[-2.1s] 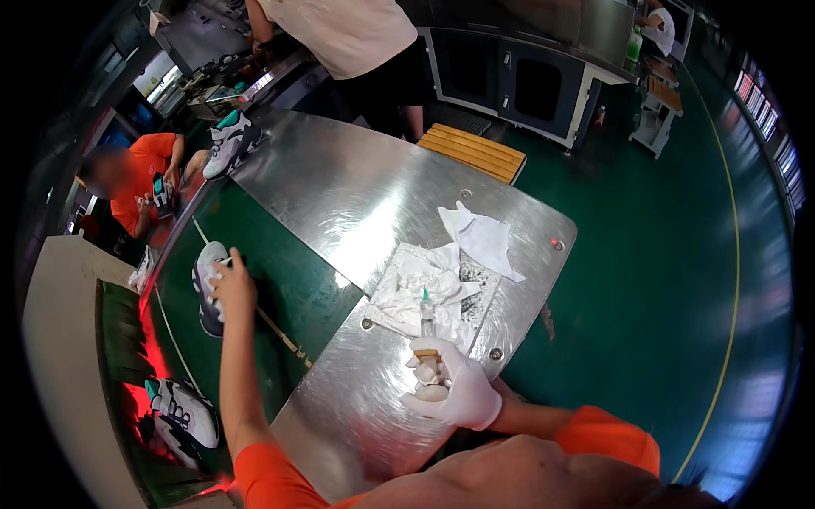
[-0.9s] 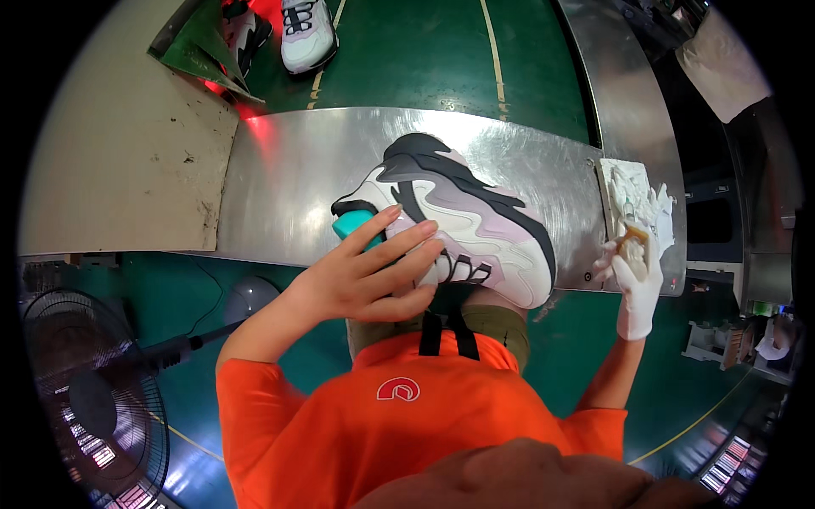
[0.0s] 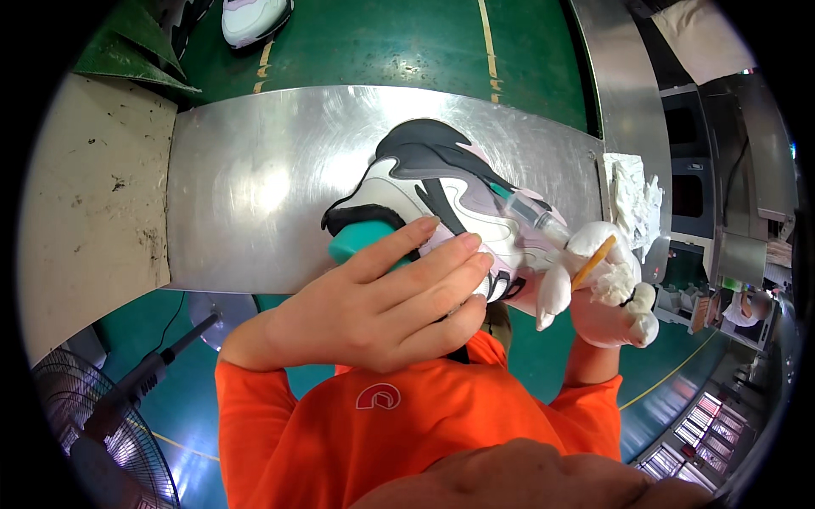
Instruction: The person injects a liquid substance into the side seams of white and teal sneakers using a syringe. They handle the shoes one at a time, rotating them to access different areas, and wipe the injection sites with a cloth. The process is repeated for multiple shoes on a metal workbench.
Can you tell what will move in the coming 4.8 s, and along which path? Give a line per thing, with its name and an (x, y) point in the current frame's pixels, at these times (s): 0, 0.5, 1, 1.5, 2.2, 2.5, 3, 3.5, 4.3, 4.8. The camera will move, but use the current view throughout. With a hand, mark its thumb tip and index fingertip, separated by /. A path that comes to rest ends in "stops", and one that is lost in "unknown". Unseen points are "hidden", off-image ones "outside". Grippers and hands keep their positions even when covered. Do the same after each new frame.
white, lilac and black sneaker: (439, 204) (436, 201) (437, 204) (444, 210) (474, 218) (488, 227) (500, 238) (481, 241) (485, 242) (521, 236)
clear syringe with teal tip: (532, 213) (529, 208) (529, 209) (542, 219) (578, 250) (592, 261) (591, 269) (586, 270) (608, 294) (583, 284)
left hand: (453, 301)/(463, 303) (457, 303)/(469, 302) (455, 301)/(466, 303) (450, 298)/(463, 302) (444, 297)/(456, 292) (443, 288)/(461, 281) (453, 295)/(467, 272) (432, 325)/(473, 306) (438, 322)/(473, 310) (474, 296)/(502, 258)
right hand: (643, 342)/(567, 241) (647, 325)/(563, 228) (650, 317)/(568, 231) (662, 315)/(581, 238) (674, 326)/(601, 263) (670, 334)/(605, 271) (652, 340)/(599, 280) (631, 336)/(589, 283) (636, 367)/(598, 302) (564, 383)/(580, 313)

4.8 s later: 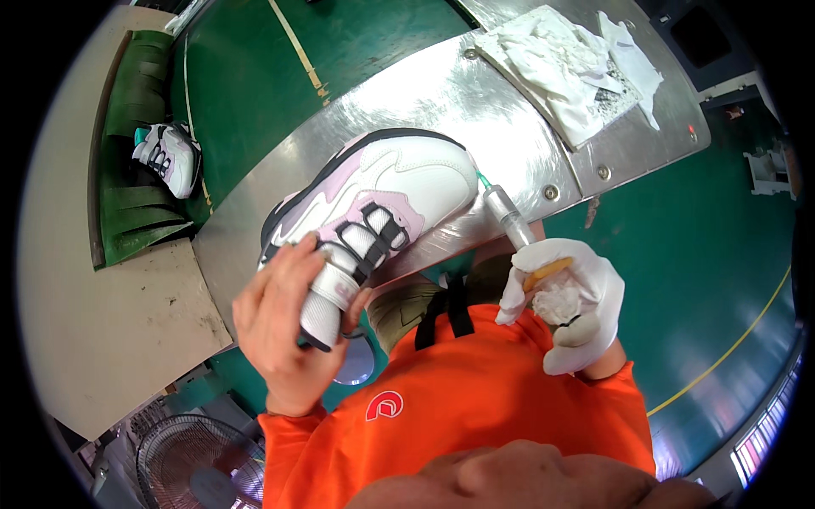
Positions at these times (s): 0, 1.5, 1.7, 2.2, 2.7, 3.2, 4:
white, lilac and black sneaker: (367, 214) (207, 230) (218, 227) (210, 217) (214, 217) (207, 226) (204, 234)
clear syringe with teal tip: (507, 215) (193, 195) (170, 217) (277, 115) (574, 82) (161, 194) (100, 159)
left hand: (353, 290)/(314, 257) (128, 205)/(146, 133) (129, 214)/(139, 166) (145, 177)/(161, 148) (146, 186)/(163, 158) (152, 189)/(165, 165) (147, 195)/(163, 161)
right hand: (536, 359)/(514, 258) (355, 344)/(233, 234) (269, 309)/(203, 231) (382, 226)/(333, 99) (561, 123)/(575, 91) (185, 249)/(187, 176) (105, 165)/(109, 138)

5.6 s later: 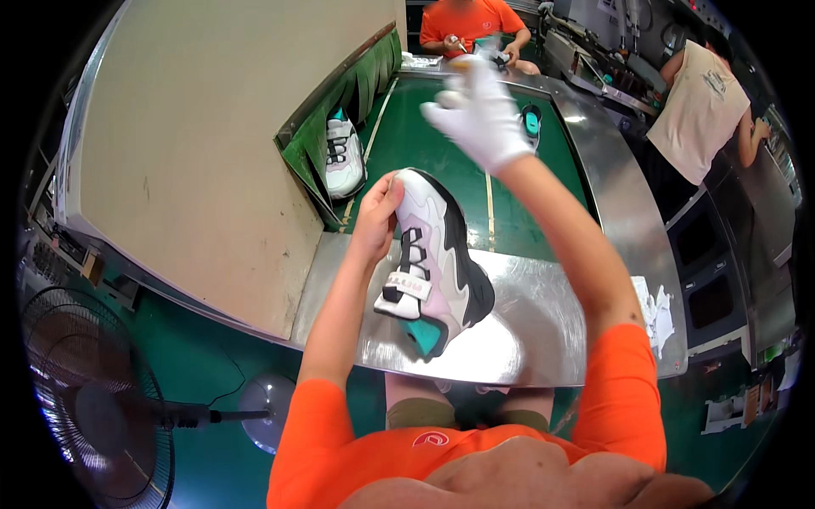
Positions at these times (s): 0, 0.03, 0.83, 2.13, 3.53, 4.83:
white, lilac and black sneaker: (433, 261) (434, 261) (386, 142) (393, 141) stops
white, lilac and black sneaker: (530, 126) (530, 126) (530, 126) (542, 293) (515, 336) (510, 337)
clear syringe with teal tip: (485, 53) (509, 63) (626, 303) (634, 313) (599, 335) (598, 355)
left hand: (397, 183)/(412, 176) (399, 182)/(414, 175) (353, 155)/(349, 166) (492, 312)/(512, 305) (476, 374)/(498, 366) (475, 378)/(500, 368)
right hand: (434, 107)/(452, 69) (460, 120)/(482, 80) (585, 325)/(614, 307) (596, 342)/(619, 320) (651, 381)/(609, 352) (645, 410)/(605, 373)

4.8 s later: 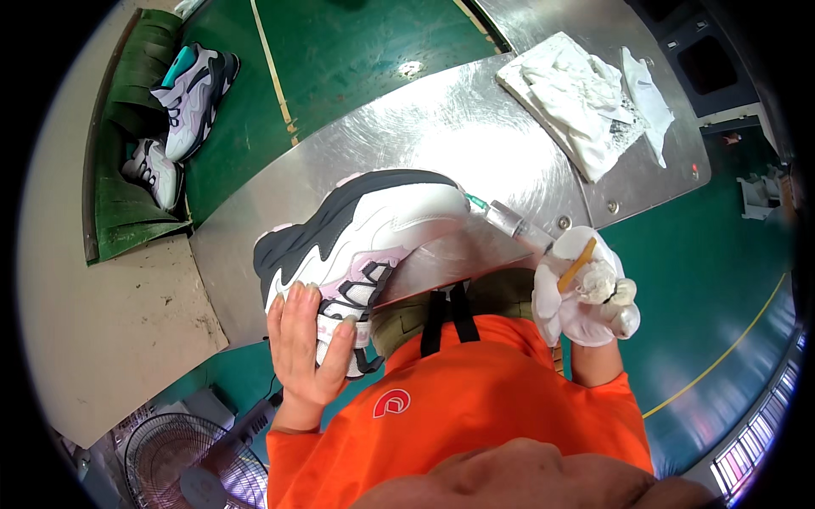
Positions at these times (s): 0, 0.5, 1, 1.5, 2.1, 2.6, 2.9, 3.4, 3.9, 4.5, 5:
white, lilac and black sneaker: (357, 251) (355, 245) (351, 192) (347, 160) (284, 225) (267, 225) (286, 219) (298, 219) (304, 213) (396, 216) (446, 232)
clear syringe with teal tip: (513, 224) (504, 239) (475, 186) (469, 195) (417, 172) (240, 181) (273, 183) (309, 189) (334, 189) hidden hidden
left hand: (342, 325)/(345, 314) (339, 319)/(345, 303) (313, 264)/(293, 203) (295, 158)/(344, 112) (272, 148)/(307, 77) (154, 190)/(178, 151) (176, 187)/(201, 169) (186, 184)/(215, 164) (191, 181)/(219, 163) (403, 130)/(278, 10) (524, 171)/outside
right hand: (629, 327)/(545, 245) (529, 389)/(519, 279) (483, 323)/(477, 238) (468, 323)/(460, 244) (550, 403)/(459, 250) (363, 273)/(285, 190) (367, 234)/(310, 182) (390, 231)/(349, 185) (444, 223)/(371, 182) unknown

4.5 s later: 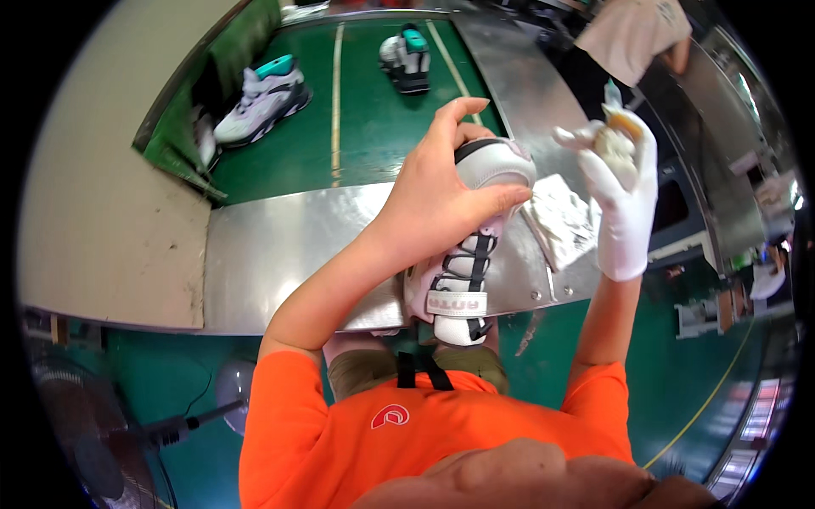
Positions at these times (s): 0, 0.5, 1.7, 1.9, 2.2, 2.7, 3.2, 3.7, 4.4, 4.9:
white, lilac and black sneaker: (465, 248) (482, 272) (293, 85) (293, 92) stops
white, lilac and black sneaker: (405, 59) (405, 59) (405, 59) (405, 59) (416, 58) (442, 199) (405, 266) (391, 260) stops
clear syringe with teal tip: (614, 102) (617, 134) (554, 233) (553, 237) (557, 232) (556, 219) (551, 231) (451, 231) (438, 230) (451, 235)
left hand: (519, 195)/(479, 106) (554, 232)/(538, 146) (288, 105)/(271, 119) (389, 49)/(365, 48) (417, 54)/(389, 30) (395, 246)/(411, 239) (383, 316)/(400, 321) (399, 311)/(407, 310) stops
right hand: (580, 151)/(605, 113) (561, 180)/(598, 146) (523, 260)/(551, 238) (516, 265)/(546, 240) (507, 269)/(539, 242) (523, 253)/(546, 229) (546, 266)/(550, 238) (547, 266)/(489, 241) (530, 245)/(476, 232) (546, 242)/(499, 236)

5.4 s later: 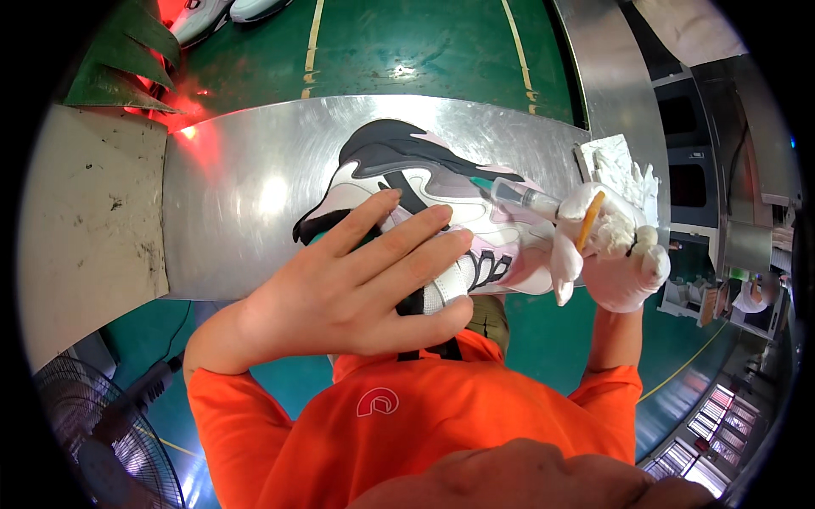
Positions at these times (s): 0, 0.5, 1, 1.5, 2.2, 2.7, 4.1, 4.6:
white, lilac and black sneaker: (418, 204) (435, 212) (449, 222) (459, 227) (428, 234) (444, 234) stops
clear syringe with teal tip: (522, 196) (544, 204) (575, 229) (585, 251) (570, 264) (571, 276) (641, 231) (580, 295)
left hand: (423, 289)/(447, 300) (416, 285)/(449, 297) (412, 285)/(441, 268) (417, 285)/(438, 260) (405, 328)/(434, 302) (431, 318)/(440, 300) (423, 313)/(440, 299) (420, 315)/(432, 302)
right hand: (650, 248)/(588, 214) (659, 253)/(621, 247) (671, 291)/(613, 257) (657, 313)/(597, 267) (625, 330)/(593, 296) (620, 343)/(581, 293) (585, 262)/(620, 238) (579, 388)/(578, 316)

